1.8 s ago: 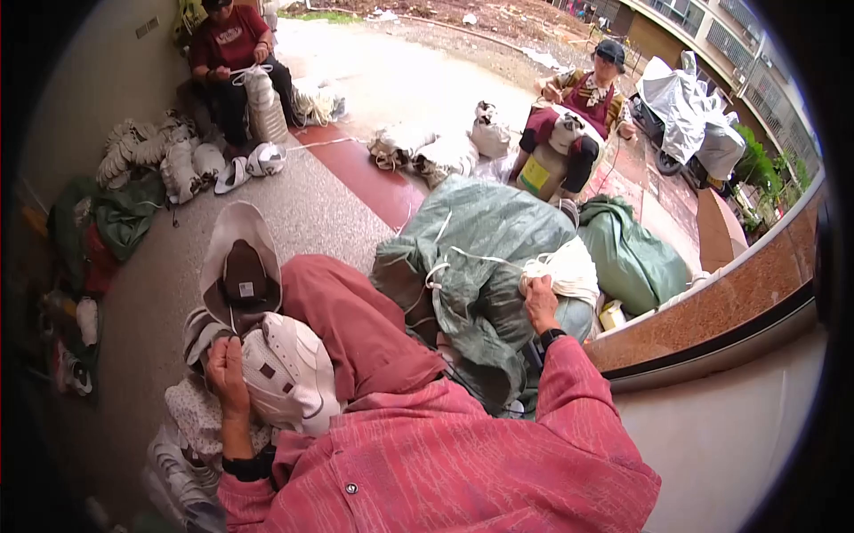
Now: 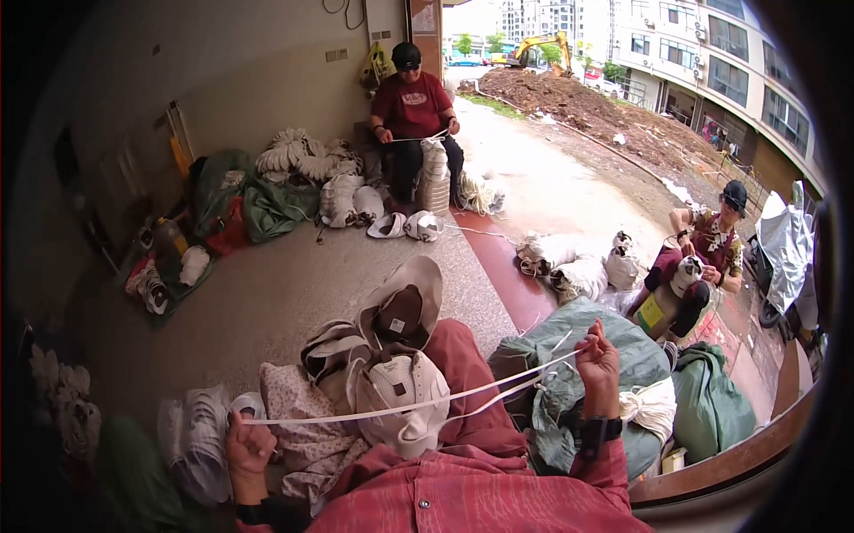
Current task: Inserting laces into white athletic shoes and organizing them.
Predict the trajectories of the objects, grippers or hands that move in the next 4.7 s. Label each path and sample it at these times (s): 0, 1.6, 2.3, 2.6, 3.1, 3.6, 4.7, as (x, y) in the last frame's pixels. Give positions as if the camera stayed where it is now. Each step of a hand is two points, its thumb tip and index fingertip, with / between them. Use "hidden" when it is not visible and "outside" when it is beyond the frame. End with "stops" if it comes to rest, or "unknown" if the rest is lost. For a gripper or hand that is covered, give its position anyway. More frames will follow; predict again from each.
white flat shoelace: (420, 405) (461, 446) (425, 440) stops
left hand: (228, 410)/(239, 438) (201, 446)/(206, 430) (228, 385)/(232, 376) (383, 405)/(386, 407) (399, 408)/(401, 403) (400, 408)/(401, 404) (390, 408)/(392, 405)
right hand: (599, 331)/(598, 320) (684, 420)/(683, 414) (630, 350)/(625, 349) (452, 398)/(449, 395) (433, 417)/(430, 410) (434, 418)/(425, 410) (425, 414)/(417, 403)

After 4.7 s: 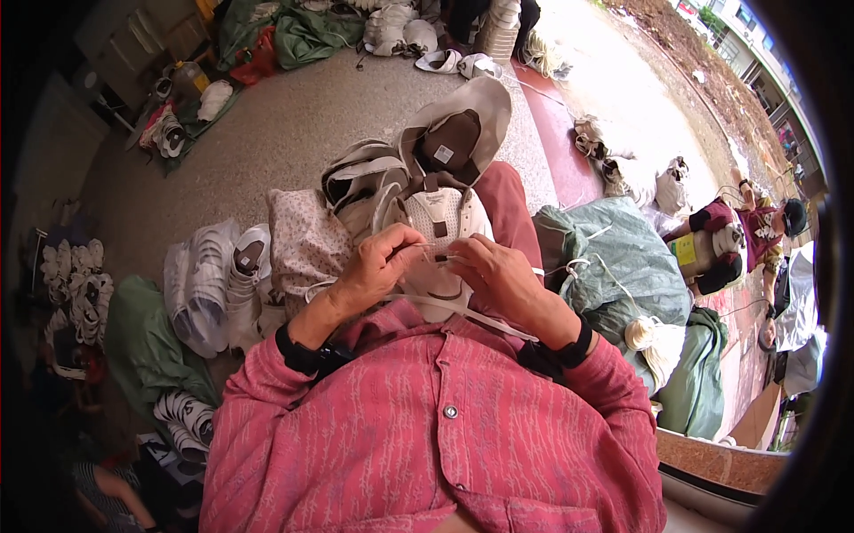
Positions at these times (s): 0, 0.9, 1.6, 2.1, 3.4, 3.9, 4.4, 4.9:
white flat shoelace: (454, 308) (472, 314) (472, 315) (467, 315) (416, 300) (443, 305) (445, 303) (356, 248)
left hand: (422, 253)/(425, 251) (407, 257)/(413, 248) (411, 254)/(415, 248) (408, 262)/(410, 254) (238, 210)/(239, 207) (403, 264)/(403, 255) (407, 266)/(406, 256) (239, 234)/(237, 236)
right hand: (461, 269)/(455, 254) (442, 268)/(438, 252) (440, 264)/(434, 246) (434, 264)/(425, 250) (430, 268)/(433, 252) stops

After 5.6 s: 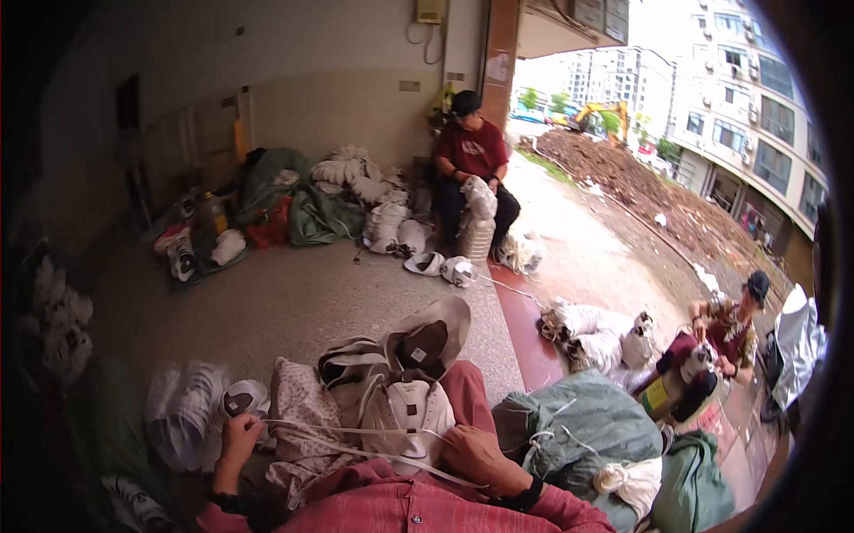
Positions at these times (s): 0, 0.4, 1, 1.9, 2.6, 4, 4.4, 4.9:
white flat shoelace: (380, 432) (368, 436) (398, 428) (417, 431) (413, 430) (422, 432) stops
left hand: (257, 425)/(256, 429) (269, 445)/(268, 449) (252, 436)/(250, 436) (160, 426)/(160, 430) (256, 401)/(261, 390) (420, 420)/(423, 420) (422, 423)/(424, 422) (428, 422)/(430, 420)
right hand: (445, 450)/(449, 444) (447, 449)/(458, 451) (579, 379)/(566, 378) (656, 430)/(650, 424) (592, 407)/(589, 401) (439, 430)/(441, 433) (438, 428)/(439, 403) (438, 429)/(443, 414)

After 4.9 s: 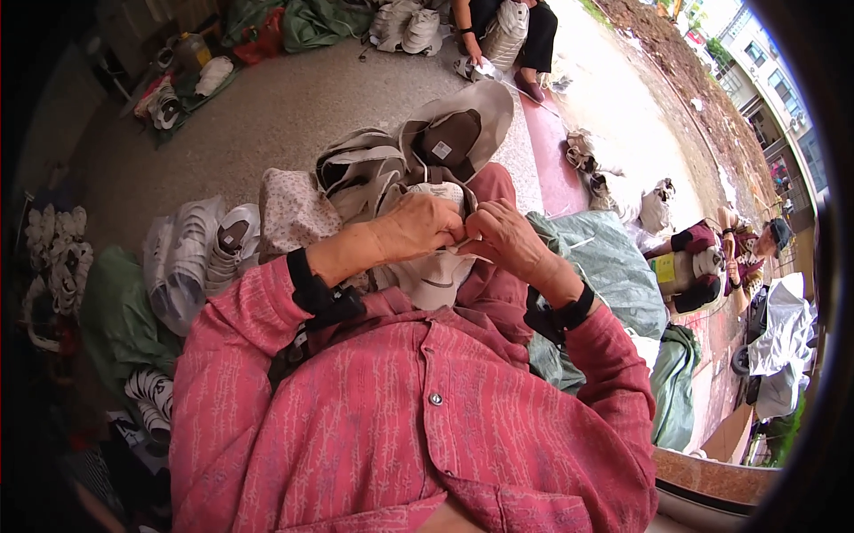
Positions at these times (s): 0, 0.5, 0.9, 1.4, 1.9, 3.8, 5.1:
white flat shoelace: (447, 251) (430, 249) (419, 248) (435, 249) (425, 249) (440, 246) (437, 247)
left hand: (452, 242)/(455, 239) (432, 197)/(430, 195) (387, 215)/(395, 198) (407, 248)/(404, 253) (409, 255)/(403, 256) (418, 244)/(412, 238) (401, 149)/(420, 165)
right hand: (464, 253)/(472, 233) (460, 257)/(472, 234) (448, 240)/(450, 230) (478, 209)/(470, 217) (446, 249)/(440, 243) (535, 129)/(527, 124) (495, 246)/(493, 232)

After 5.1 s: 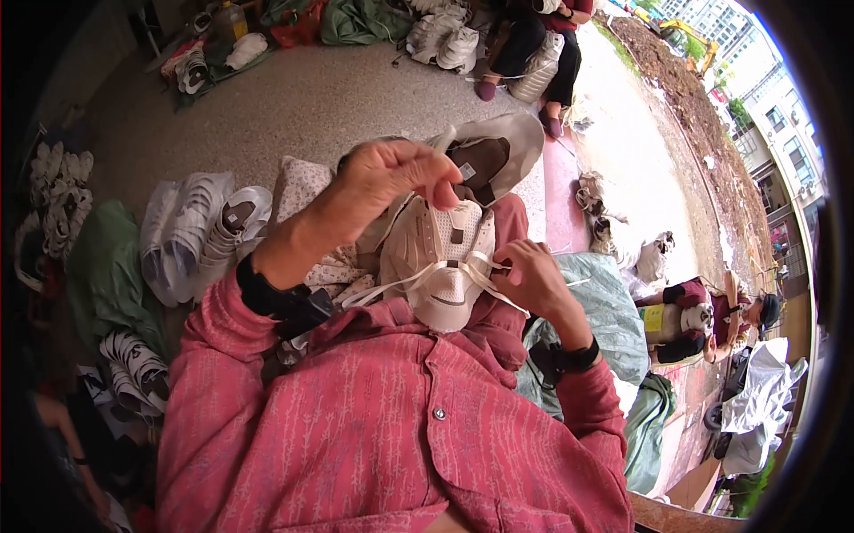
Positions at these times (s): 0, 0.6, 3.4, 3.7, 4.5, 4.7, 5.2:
white flat shoelace: (451, 265) (450, 262) (524, 220) (554, 176) (495, 235) stops
left hand: (443, 165)/(455, 184) (453, 203)/(464, 205) (478, 244)/(469, 228) (490, 221)/(480, 220) (486, 224)/(483, 224) stops
right hand: (502, 273)/(502, 259) (509, 241)/(504, 231) unknown

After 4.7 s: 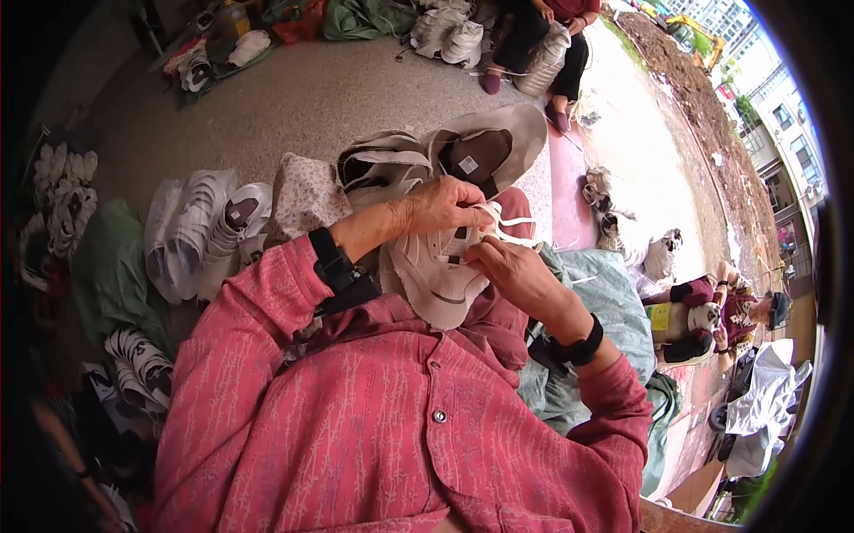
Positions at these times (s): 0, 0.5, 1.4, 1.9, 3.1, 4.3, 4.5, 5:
white flat shoelace: (496, 231) (499, 230) (499, 232) (500, 231) (501, 218) (493, 206) (495, 211) (472, 219)
left hand: (490, 223)/(483, 222) (489, 220)/(480, 223) (487, 223)/(483, 219) (488, 219)/(480, 221) (489, 210)/(486, 220) (473, 177)/(477, 190) (489, 194)/(489, 208) (454, 283)/(463, 193)
right hand: (479, 269)/(477, 258) (485, 278)/(481, 266) (479, 278)/(474, 264) (486, 277)/(479, 261) (486, 270)/(485, 254) (473, 278)/(474, 268) (496, 261)/(492, 250) (491, 195)/(492, 182)

